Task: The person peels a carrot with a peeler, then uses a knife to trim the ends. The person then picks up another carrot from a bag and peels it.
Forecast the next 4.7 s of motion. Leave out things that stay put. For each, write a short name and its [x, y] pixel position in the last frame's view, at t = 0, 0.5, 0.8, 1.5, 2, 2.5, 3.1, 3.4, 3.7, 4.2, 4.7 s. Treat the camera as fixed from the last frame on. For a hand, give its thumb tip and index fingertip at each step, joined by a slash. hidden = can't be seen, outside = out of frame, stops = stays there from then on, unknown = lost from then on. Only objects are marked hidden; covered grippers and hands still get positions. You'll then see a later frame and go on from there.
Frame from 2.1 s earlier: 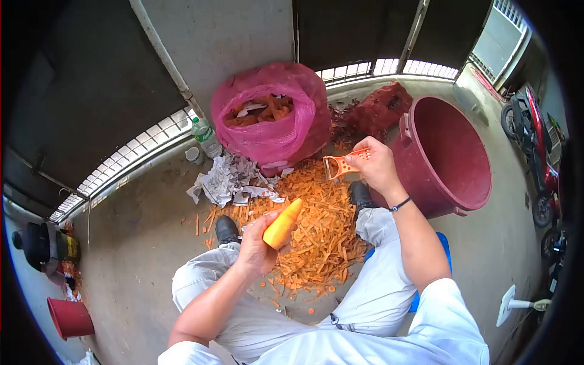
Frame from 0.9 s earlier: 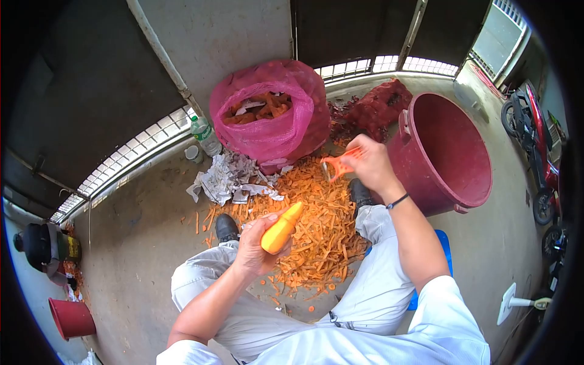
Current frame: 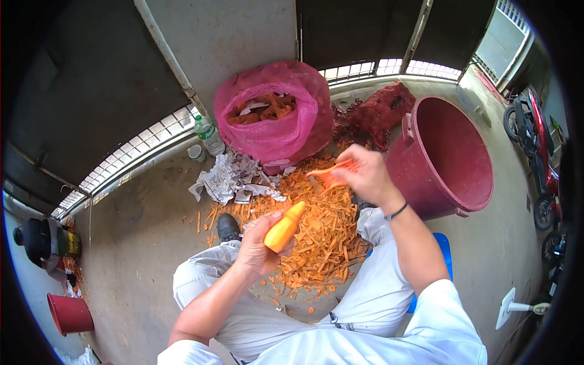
carrot: [284, 228] [284, 213] [286, 216] [282, 217] [288, 228] [285, 216] [289, 226] [284, 218] stops
orange peeler: [332, 173] [297, 218] [299, 219] [302, 215] [330, 179] [303, 215] [339, 169] [306, 211] [305, 213] [311, 208] [303, 217]
left hand: [278, 212]/[296, 209] [271, 204]/[284, 203] [274, 206]/[286, 206] [270, 205]/[286, 206] [279, 213]/[292, 214] [274, 204]/[290, 207] [279, 211]/[292, 213] [274, 207]/[288, 210] stops
right hand: [334, 171]/[339, 164] [299, 219]/[304, 204] [301, 219]/[305, 207] [303, 217]/[308, 203] [332, 174]/[337, 166] [304, 217]/[307, 203] [340, 166]/[347, 160] [306, 213]/[310, 202] [304, 213]/[309, 201] [310, 210]/[315, 197] [306, 213]/[310, 202]

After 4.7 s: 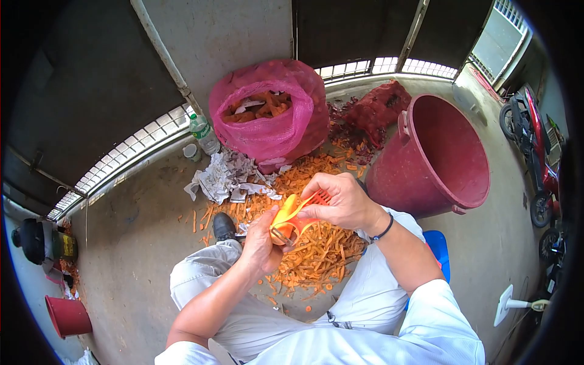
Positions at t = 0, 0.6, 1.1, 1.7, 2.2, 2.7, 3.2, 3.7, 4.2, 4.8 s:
orange peeler: [299, 214] [315, 199] [310, 206] [344, 167] [317, 199] [327, 186] [312, 205] [313, 206] [313, 207] [329, 181]
left hand: [270, 205]/[283, 208] [270, 202]/[288, 209] [275, 207]/[292, 215] [268, 213]/[288, 215] [284, 228]/[288, 207] [292, 235]/[295, 215] [296, 237]/[297, 214] [299, 241]/[297, 216] [302, 240]/[293, 212] [299, 240]/[276, 198]
right hand: [302, 211]/[306, 199] [318, 198]/[323, 186] [311, 208]/[318, 194] [346, 161]/[353, 154] [318, 194]/[325, 181] [329, 184]/[337, 173] [314, 205]/[318, 191] [315, 204]/[319, 192] [315, 205]/[320, 192] [333, 178]/[340, 168]

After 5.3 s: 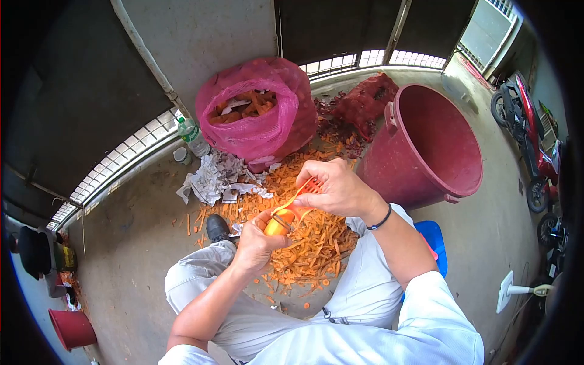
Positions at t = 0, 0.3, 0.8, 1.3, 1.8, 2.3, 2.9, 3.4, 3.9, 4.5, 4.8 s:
orange peeler: [298, 202] [319, 170] [309, 180] [309, 182] [299, 201] [308, 185] [323, 174] [325, 170] [305, 200] [325, 166] [306, 196]
left hand: [292, 242]/[286, 213] [290, 242]/[284, 209] [290, 244]/[289, 209] [292, 247]/[290, 212] [273, 228]/[284, 211] [271, 222]/[281, 210] [283, 233]/[289, 210] [288, 239]/[290, 208] [273, 228]/[287, 220] [289, 235]/[280, 207] [293, 237]/[283, 210]
right hand: [298, 201]/[302, 187] [320, 168]/[326, 159] [310, 178]/[316, 167] [308, 185]/[314, 174] [300, 199]/[307, 184] [311, 183]/[318, 170] [326, 166]/[334, 156] [325, 166]/[333, 158] [307, 197]/[313, 183] [324, 172]/[331, 159] [312, 190]/[318, 177]

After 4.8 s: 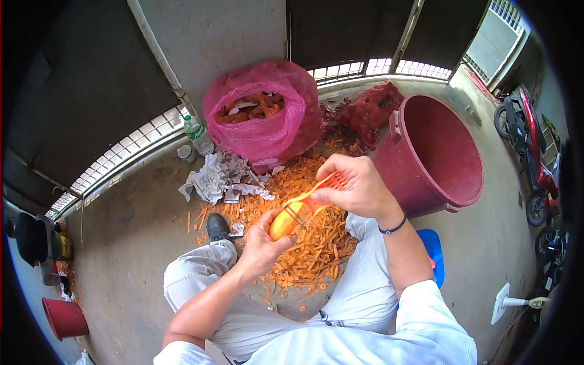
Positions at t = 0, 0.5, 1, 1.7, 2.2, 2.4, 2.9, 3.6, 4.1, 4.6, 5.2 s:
orange peeler: [312, 197] [308, 196] [320, 187] [309, 194] [326, 179] [338, 165] [322, 179] [300, 202] [329, 166] [331, 168] [293, 168]
left hand: [296, 237]/[287, 210] [291, 241]/[288, 220] [292, 238]/[284, 217] [296, 240]/[287, 218] [292, 237]/[280, 215] [286, 235]/[274, 211] [286, 230]/[281, 210] [295, 237]/[288, 210] [287, 230]/[281, 208] [284, 232]/[277, 207] [285, 228]/[281, 213]
right hand: [318, 191]/[325, 179] [311, 192]/[316, 179] [326, 178]/[332, 167] [308, 194]/[314, 181] [331, 172]/[336, 162] [342, 158]/[349, 152] [324, 173]/[329, 163] [301, 198]/[307, 186] [330, 163]/[338, 153] [331, 162]/[337, 153] [304, 167]/[300, 155]

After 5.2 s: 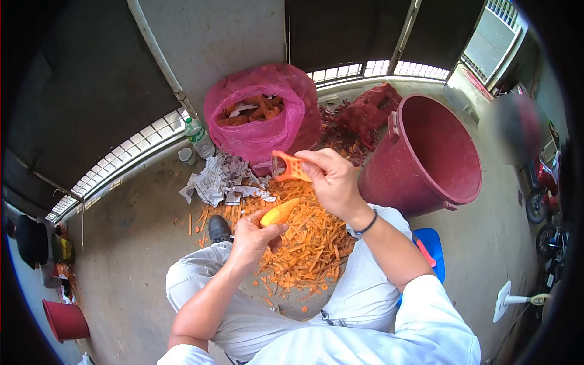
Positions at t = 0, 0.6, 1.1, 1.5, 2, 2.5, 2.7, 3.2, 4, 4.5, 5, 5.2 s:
carrot: [278, 214] [273, 210] [276, 210] [280, 208] [282, 211] [286, 213] [287, 218] [288, 220] [277, 215] [257, 205] [272, 204] [275, 201]
orange peeler: [295, 167] [293, 166] [316, 147] [308, 187] [316, 177] [311, 192] [307, 199] [309, 199] [325, 166] [323, 179] [356, 162] [407, 176]
left hand: [287, 226]/[282, 212] [283, 223]/[278, 206] [282, 226]/[277, 205] [281, 220]/[278, 202] [284, 224]/[281, 208] [286, 228]/[285, 209] [287, 229]/[288, 210] [288, 231]/[290, 214] [271, 227]/[269, 202] [254, 213]/[253, 194] [260, 195]/[280, 202] [260, 194]/[283, 200]
right hand: [305, 166]/[301, 154] [286, 195]/[303, 166] [310, 161]/[325, 146] [315, 183]/[313, 174] [332, 164]/[329, 158] [315, 185]/[314, 179] [313, 188]/[310, 182] [316, 188]/[314, 183] [334, 161]/[331, 154] [330, 167]/[334, 160] [363, 150]/[366, 143] [413, 175]/[418, 172]

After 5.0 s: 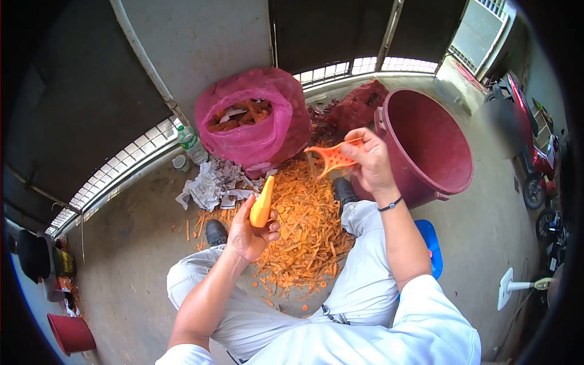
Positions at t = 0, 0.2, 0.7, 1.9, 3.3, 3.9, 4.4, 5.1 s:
carrot: [262, 203] [264, 200] [260, 203] [256, 204] [276, 227] [270, 209] [271, 221] [266, 226]
orange peeler: [334, 156] [387, 167] [396, 267] [402, 269] stops
red-handled knife: hidden hidden [418, 242] [418, 232] [344, 191] [303, 216] [283, 227] [280, 235]
left hand: [249, 195]/[270, 200] [250, 194]/[271, 199] [243, 196]/[257, 198] [247, 206]/[252, 192] [285, 238]/[277, 216] [261, 214]/[271, 201] [272, 232]/[269, 215] [259, 243]/[260, 220]
right hand: [345, 146]/[348, 139] [396, 166]/[402, 163] [400, 264]/[402, 256] [418, 241]/[421, 233] [330, 203]/[333, 194] [287, 227]/[290, 219] [294, 238]/[296, 223] [293, 246]/[292, 233]

